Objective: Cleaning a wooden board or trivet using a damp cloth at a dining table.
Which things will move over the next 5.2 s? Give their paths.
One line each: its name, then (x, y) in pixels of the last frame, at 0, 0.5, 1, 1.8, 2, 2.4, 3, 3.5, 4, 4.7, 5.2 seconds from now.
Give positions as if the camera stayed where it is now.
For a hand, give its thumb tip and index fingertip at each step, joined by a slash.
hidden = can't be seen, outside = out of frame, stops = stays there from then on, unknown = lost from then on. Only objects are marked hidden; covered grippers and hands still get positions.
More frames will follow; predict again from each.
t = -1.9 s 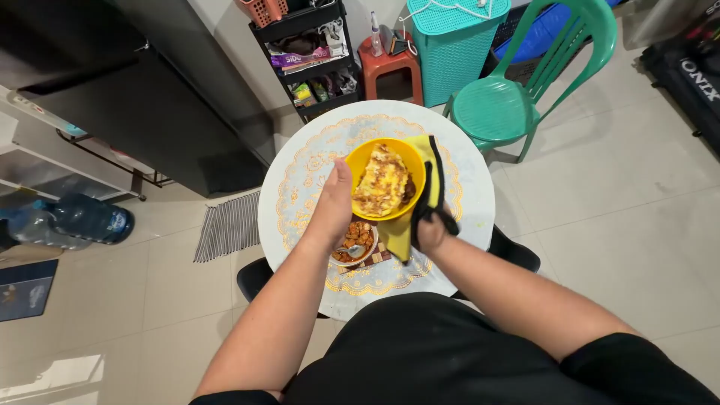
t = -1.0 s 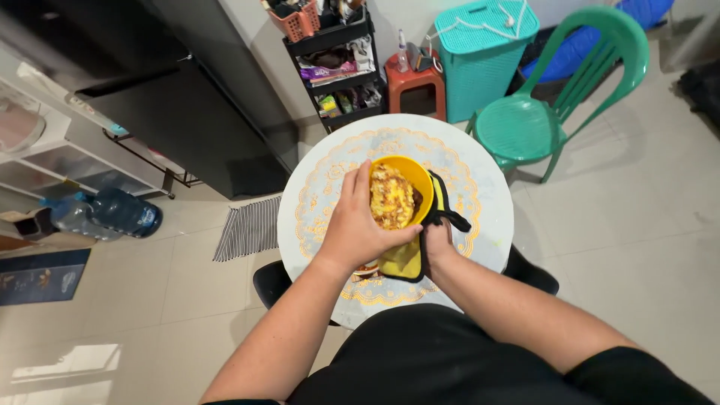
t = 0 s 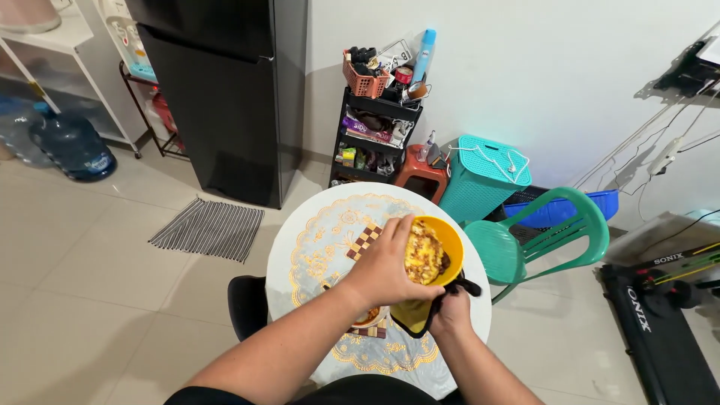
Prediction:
yellow bowl with omelette: (429, 252) (440, 252) (450, 256) (462, 236) (483, 250) (508, 259) (525, 271) (530, 283) (528, 243) (543, 255) (555, 241)
yellow cloth with black trim: (421, 308) (428, 310) (431, 297) (450, 296) (512, 267) (505, 281) (498, 287) (521, 291) (556, 281) (568, 284) (585, 276)
left hand: (439, 295)/(409, 212) (448, 295)/(417, 212) (462, 297)/(424, 218) (473, 270)/(439, 206) (491, 282)/(460, 217) (514, 284)/(494, 225) (543, 290)/(501, 234) (529, 329)/(524, 241) (553, 277)/(500, 198) (560, 296)/(512, 184) (577, 259)/(492, 194)
right hand: (447, 268)/(434, 253) (453, 266)/(438, 252) (445, 251)/(429, 243) (466, 268)/(456, 259) (513, 265)/(500, 251) (503, 282)/(485, 269) (499, 278)/(487, 265) (524, 292)/(511, 285) (535, 303)/(558, 270) (562, 287)/(560, 249) (559, 274)/(589, 240)

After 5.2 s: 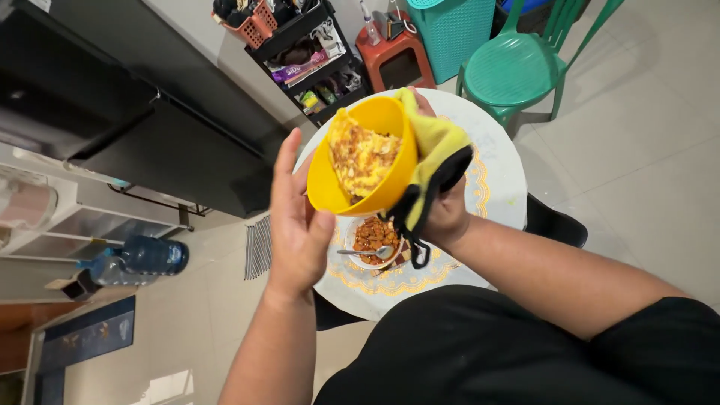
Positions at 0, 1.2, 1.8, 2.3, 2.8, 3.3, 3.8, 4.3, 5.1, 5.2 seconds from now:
yellow bowl with omelette: (362, 156) (334, 168) (316, 183) (295, 165) (307, 169) (303, 168) (299, 162) (280, 151) (318, 180) (324, 186)
yellow cloth with black trim: (432, 164) (410, 172) (392, 167) (357, 182) (387, 168) (363, 183) (365, 174) (351, 161) (388, 204) (387, 215)
left hand: (328, 212)/(294, 132) (289, 237)/(253, 130) (258, 230)/(263, 138) (270, 232)/(244, 138) (253, 219)/(267, 145) (294, 210)/(271, 154) (265, 215)/(249, 140) (242, 194)/(237, 135) (344, 226)/(276, 170) (350, 227)/(283, 170)
right hand: (401, 184)/(415, 114) (382, 200)/(377, 147) (372, 194)/(364, 141) (352, 209)/(344, 165) (367, 184)/(356, 129) (357, 203)/(341, 159) (368, 207)/(359, 142) (349, 171)/(330, 122) (380, 152)/(357, 148) (379, 150)/(355, 149)

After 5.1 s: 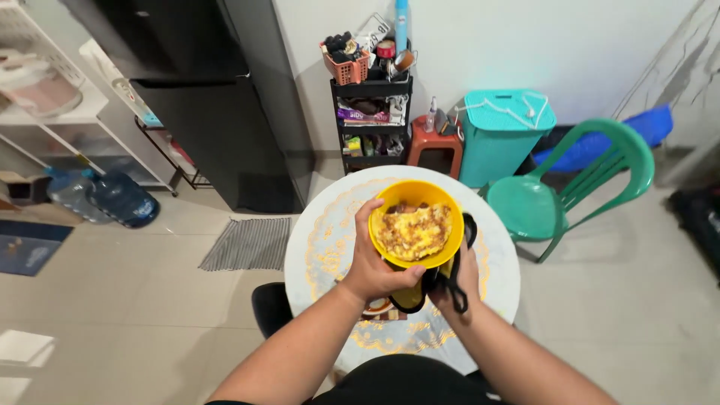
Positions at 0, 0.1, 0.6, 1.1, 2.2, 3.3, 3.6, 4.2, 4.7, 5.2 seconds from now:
yellow bowl with omelette: (416, 225) (413, 232) (428, 243) (465, 251) (410, 297) (558, 294) (554, 310) (540, 344) (559, 260) (526, 235)
yellow cloth with black trim: (440, 275) (434, 283) (440, 296) (470, 302) (457, 327) (551, 327) (542, 321) (474, 282) (522, 262) (470, 243)
left hand: (422, 272)/(384, 201) (422, 276)/(385, 203) (440, 287)/(404, 221) (470, 294)/(426, 237) (441, 331)/(386, 280) (559, 330)/(499, 293) (553, 339)/(491, 307) (554, 375)/(465, 322) (568, 299)/(480, 276) (534, 267)/(471, 261)
right hand: (456, 229)/(433, 216) (456, 227)/(430, 217) (452, 232)/(422, 220) (463, 231)/(430, 226) (452, 267)/(422, 259) (519, 271)/(492, 278) (513, 270)/(485, 281) (480, 279)/(458, 308) (484, 242)/(465, 256) (458, 247)/(449, 264)

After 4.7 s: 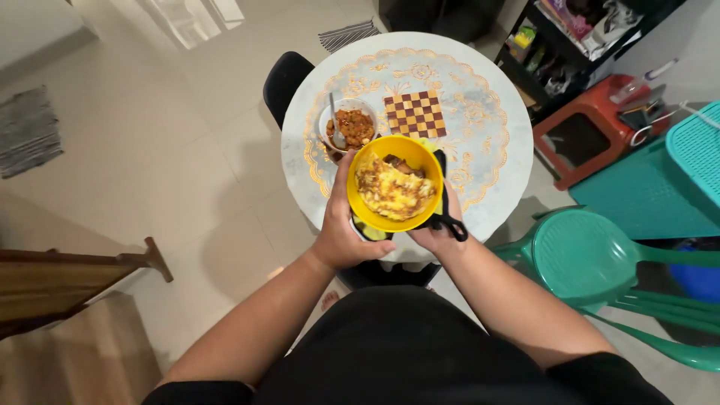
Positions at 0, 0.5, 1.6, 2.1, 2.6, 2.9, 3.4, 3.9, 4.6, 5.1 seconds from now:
yellow bowl with omelette: (395, 185) (448, 177) (364, 152) (361, 160) stops
yellow cloth with black trim: (436, 214) (443, 177) (436, 168) (404, 103) (408, 111) (407, 102) (461, 158) (480, 150) (511, 128) (507, 123)
checkered wooden trivet: (415, 116) (415, 116) (415, 116) (415, 116) (403, 105) (409, 127) (447, 171) (432, 179) (467, 82) (475, 69)
left hand: (395, 246)/(353, 151) (439, 227)/(393, 160) (382, 192)/(344, 145) (377, 192)/(329, 171) (371, 201)/(313, 188) (359, 216)/(323, 206) (395, 205)/(377, 193) (410, 168)/(439, 157) (442, 92)/(497, 66) (446, 88)/(503, 57)
right hand: (427, 163)/(397, 155) (428, 166)/(404, 168) (441, 145)/(430, 149) (399, 112)/(398, 91) (404, 138)/(398, 95) (405, 121)/(410, 83) (453, 162)/(444, 152) (486, 144)/(473, 151) (567, 132)/(494, 116) (508, 151)/(512, 104)

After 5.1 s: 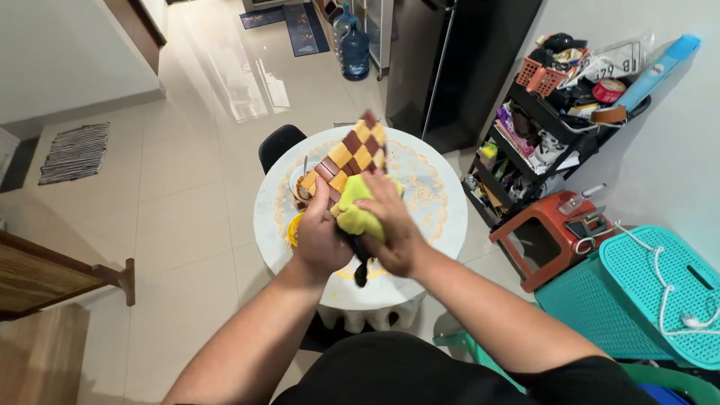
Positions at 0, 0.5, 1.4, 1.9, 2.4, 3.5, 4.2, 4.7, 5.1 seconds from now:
yellow cloth with black trim: (362, 211) (346, 208) (387, 181) (397, 181) (385, 195) (349, 199) (363, 204) (358, 192) (378, 166)
checkered wooden trivet: (349, 169) (333, 173) (392, 228) (375, 210) (358, 192) (353, 174) (348, 190) (361, 164) (370, 214)
left hand: (319, 177)/(366, 164) (303, 176)/(344, 159) (354, 179)/(398, 179) (342, 188)/(392, 184) (316, 170)/(367, 156) (308, 177)/(353, 165) (307, 175)/(357, 159) (306, 164)/(354, 152) (335, 178)/(383, 169)
right hand: (366, 234)/(363, 197) (354, 231)/(342, 195) (375, 185)/(379, 147) (393, 191)/(395, 154) (378, 217)/(372, 189) (346, 217)/(333, 192) (367, 225)/(355, 201) (355, 219)/(337, 190) (382, 178)/(376, 144)

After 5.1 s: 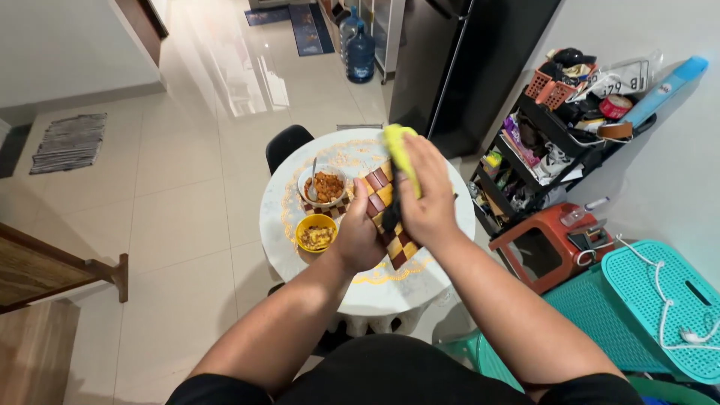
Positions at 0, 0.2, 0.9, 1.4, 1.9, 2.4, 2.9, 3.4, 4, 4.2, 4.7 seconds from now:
yellow cloth with black trim: (401, 166) (387, 195) (387, 201) (377, 187) (388, 170) (411, 181) (380, 200) (379, 209) (377, 201) (397, 184) (375, 200)
checkered wooden trivet: (388, 214) (388, 167) (370, 169) (387, 172) (374, 208) (383, 197) (361, 186) (373, 179) (369, 173) (371, 189) (370, 169)
left hand: (355, 177)/(402, 170) (330, 167)/(381, 158) (314, 168)/(364, 149) (328, 181)/(372, 169) (343, 185)/(391, 179) (341, 178)/(394, 169) (324, 178)/(368, 164) (330, 176)/(377, 165) (324, 170)/(377, 161) (328, 164)/(380, 153) (329, 166)/(376, 157)
right hand: (404, 178)/(400, 144) (383, 223)/(368, 194) (384, 231)/(369, 209) (370, 206)/(358, 177) (388, 182)/(390, 144) (415, 193)/(407, 162) (391, 223)/(370, 201) (385, 231)/(365, 208) (380, 225)/(358, 202) (411, 209)/(389, 187) (385, 221)/(359, 198)

